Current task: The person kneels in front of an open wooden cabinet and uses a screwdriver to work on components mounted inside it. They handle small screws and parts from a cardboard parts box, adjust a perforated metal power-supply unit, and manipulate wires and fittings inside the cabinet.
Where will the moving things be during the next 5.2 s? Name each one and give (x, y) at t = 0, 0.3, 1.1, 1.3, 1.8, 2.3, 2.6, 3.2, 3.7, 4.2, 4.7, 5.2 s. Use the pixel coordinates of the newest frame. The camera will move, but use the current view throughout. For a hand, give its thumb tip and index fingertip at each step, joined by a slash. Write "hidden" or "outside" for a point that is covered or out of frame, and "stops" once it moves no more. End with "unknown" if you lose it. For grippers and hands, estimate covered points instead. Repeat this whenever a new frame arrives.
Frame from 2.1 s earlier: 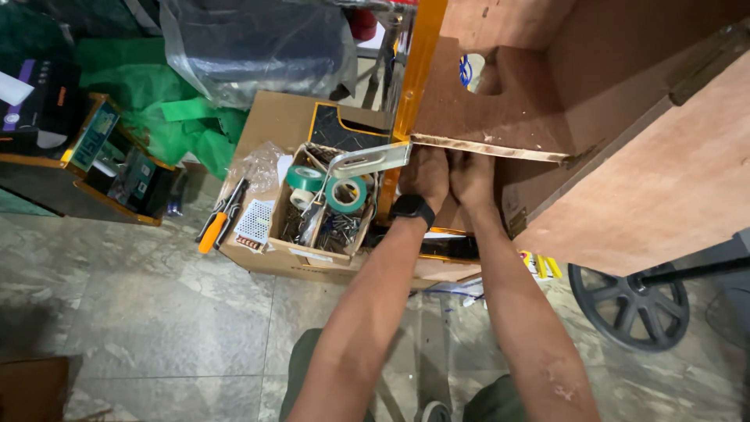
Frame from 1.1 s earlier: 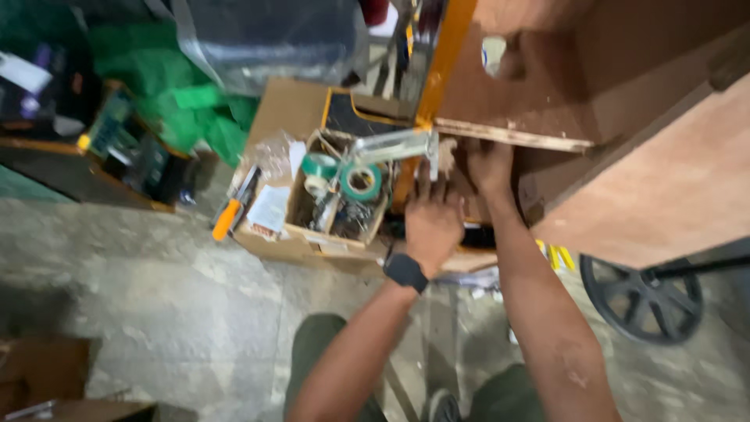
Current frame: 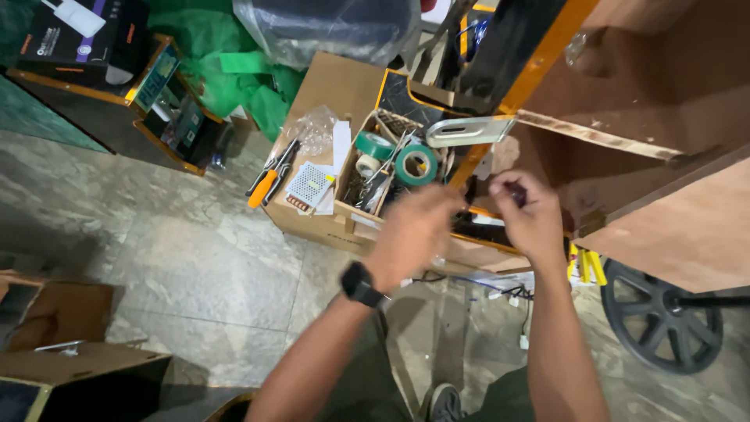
red-handled screwdriver: (517, 193) (474, 206) (447, 220) (448, 219) (450, 217) (448, 220) (446, 222) (435, 226) (408, 204) (422, 184) (436, 163) (450, 142)
green tape roll: (416, 165) (416, 165) (416, 165) (416, 165) (416, 165) (421, 164) (409, 200) (410, 214) (415, 217) (421, 221) stops
green tape roll: (374, 144) (374, 144) (374, 144) (374, 144) (374, 144) (374, 144) (374, 144) (353, 121) (339, 171) (341, 182) (360, 157) (359, 128)
orange and black screwdriver: (372, 192) (372, 192) (372, 192) (372, 192) (372, 192) (372, 192) (372, 192) (372, 192) (372, 192) (376, 173) (393, 140) (425, 105)
left hand: (440, 223)/(457, 207) (375, 168)/(379, 155) (399, 217)/(396, 205) (401, 211)/(403, 189) (368, 189)/(380, 171) (343, 165)/(349, 140) (340, 163)/(353, 135) (353, 141)/(344, 124) (359, 191)/(339, 183) (353, 188)/(346, 191) (378, 187)/(366, 164) (366, 147)/(363, 134)
right hand: (494, 188)/(497, 187) (453, 202)/(456, 198) (437, 225)/(431, 189) (439, 227)/(432, 190) (436, 221)/(428, 197) (425, 197)/(422, 175) (428, 227)/(419, 211) (406, 239)/(413, 213) (399, 210)/(390, 188) (396, 179)/(396, 160) (419, 155)/(420, 142) (436, 131)/(443, 116)

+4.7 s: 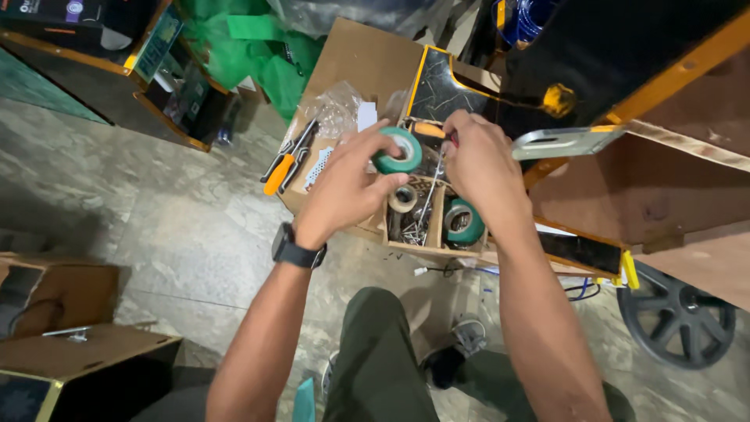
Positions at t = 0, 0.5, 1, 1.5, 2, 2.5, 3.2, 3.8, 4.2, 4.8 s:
red-handled screwdriver: (471, 155) (489, 131) (463, 138) (460, 139) (473, 156) (463, 208) (456, 193) (448, 183) (430, 199) (427, 206)
green tape roll: (396, 150) (397, 119) (420, 156) (415, 148) stops
small beige tape roll: (403, 197) (403, 197) (403, 197) (403, 187) (378, 148) (373, 149) (374, 148) (378, 155) (381, 159) (383, 162)
orange and black screwdriver: (428, 129) (471, 92) (425, 114) stops
left hand: (406, 179)/(393, 153) (398, 136)/(393, 120) (420, 158)/(418, 132) (406, 216)/(400, 200) (373, 163)/(375, 166) (373, 159)/(373, 165) (375, 160)/(372, 164) (378, 166)/(375, 170) stops
right hand: (450, 143)/(451, 129) (474, 119)/(483, 102) (451, 135)/(446, 86) (449, 138)/(446, 112) (459, 165)/(446, 144) (457, 218)/(433, 204) (451, 204)/(436, 194) (440, 192)/(427, 181) (426, 210)/(409, 196) (428, 216)/(422, 203)

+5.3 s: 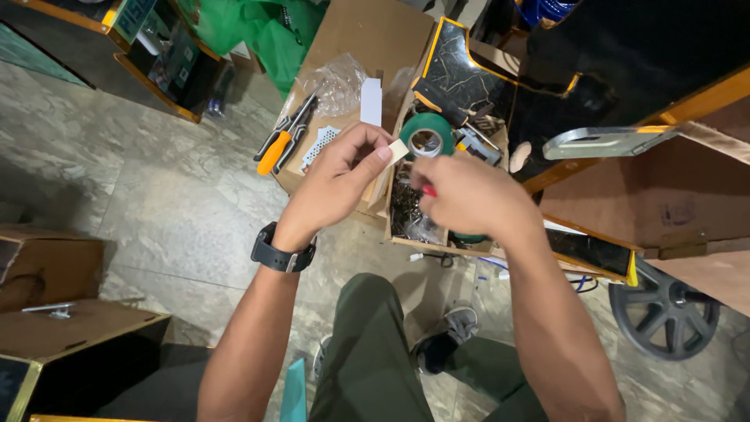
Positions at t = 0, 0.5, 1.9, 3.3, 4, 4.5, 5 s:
red-handled screwdriver: (428, 190) (433, 188) (447, 179) (474, 164) (471, 159) (482, 143) (477, 152)
small beige tape roll: (395, 150) (390, 148) (384, 152) (403, 177) (415, 189) stops
left hand: (388, 153)/(386, 153) (383, 148)/(381, 154) (378, 151)/(376, 157) (394, 172)/(389, 173) (422, 186)/(423, 166) (418, 184)/(415, 164) (427, 193)/(415, 170)
right hand: (424, 201)/(417, 188) (432, 200)/(432, 196) (444, 184)/(430, 173) (437, 182)/(446, 176) (435, 169)/(440, 164) (462, 165)/(480, 120) (458, 172)/(480, 118)

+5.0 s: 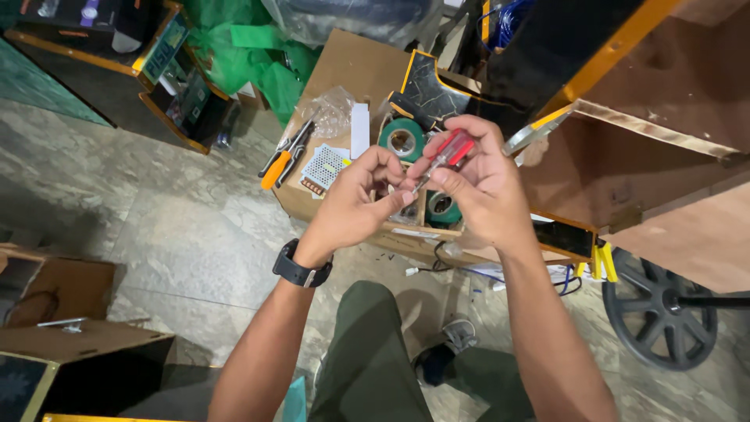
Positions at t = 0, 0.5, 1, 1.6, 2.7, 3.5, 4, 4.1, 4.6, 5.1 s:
red-handled screwdriver: (449, 154) (461, 167) (526, 209) (553, 199) (554, 170) hidden hidden hidden hidden hidden
small metal screw: (414, 193) (419, 210) (484, 242) (513, 221) (517, 189) hidden hidden hidden hidden hidden
left hand: (411, 196)/(399, 176) (411, 213)/(401, 187) (477, 240)/(464, 218) (504, 229)/(491, 206) (510, 191)/(493, 179) (494, 210)/(498, 198) stops
right hand: (434, 172)/(449, 125) (443, 187)/(468, 139) (512, 225)/(538, 175) (538, 217)/(571, 175) (525, 182)/(578, 144) (514, 126)/(520, 120) (517, 122)/(521, 115) (514, 125)/(516, 119) (518, 123)/(524, 117) (523, 120)/(525, 112)

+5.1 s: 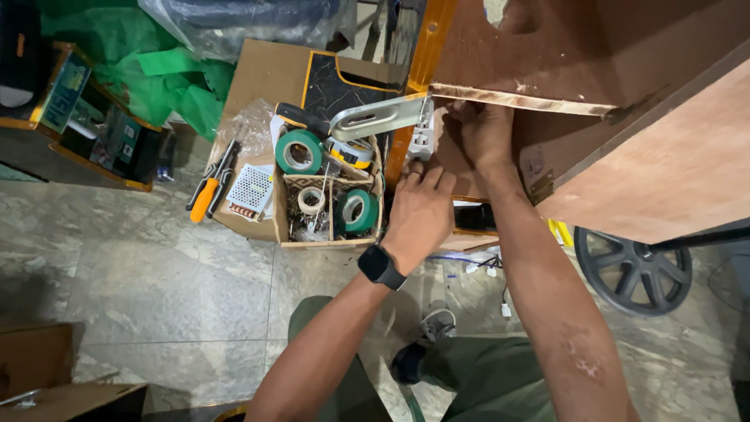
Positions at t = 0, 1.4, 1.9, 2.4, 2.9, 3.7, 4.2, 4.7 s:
left hand: (445, 199)/(448, 181) (445, 196)/(448, 179) (446, 191)/(433, 155) (422, 185)/(437, 152) (425, 183)/(440, 153) (430, 184)/(444, 152) stops

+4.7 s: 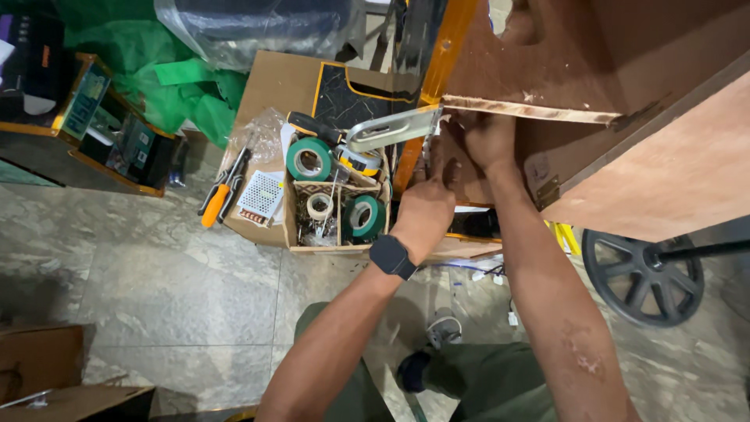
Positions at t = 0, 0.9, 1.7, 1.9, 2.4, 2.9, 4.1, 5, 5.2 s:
right hand: (455, 106)/(457, 96) (459, 101)/(462, 96) (455, 104)/(458, 98) (465, 98)/(467, 91) (467, 96)/(472, 92) (457, 99)/(468, 85) (462, 98)/(467, 89) (461, 102)/(466, 100) (456, 99)/(463, 91)

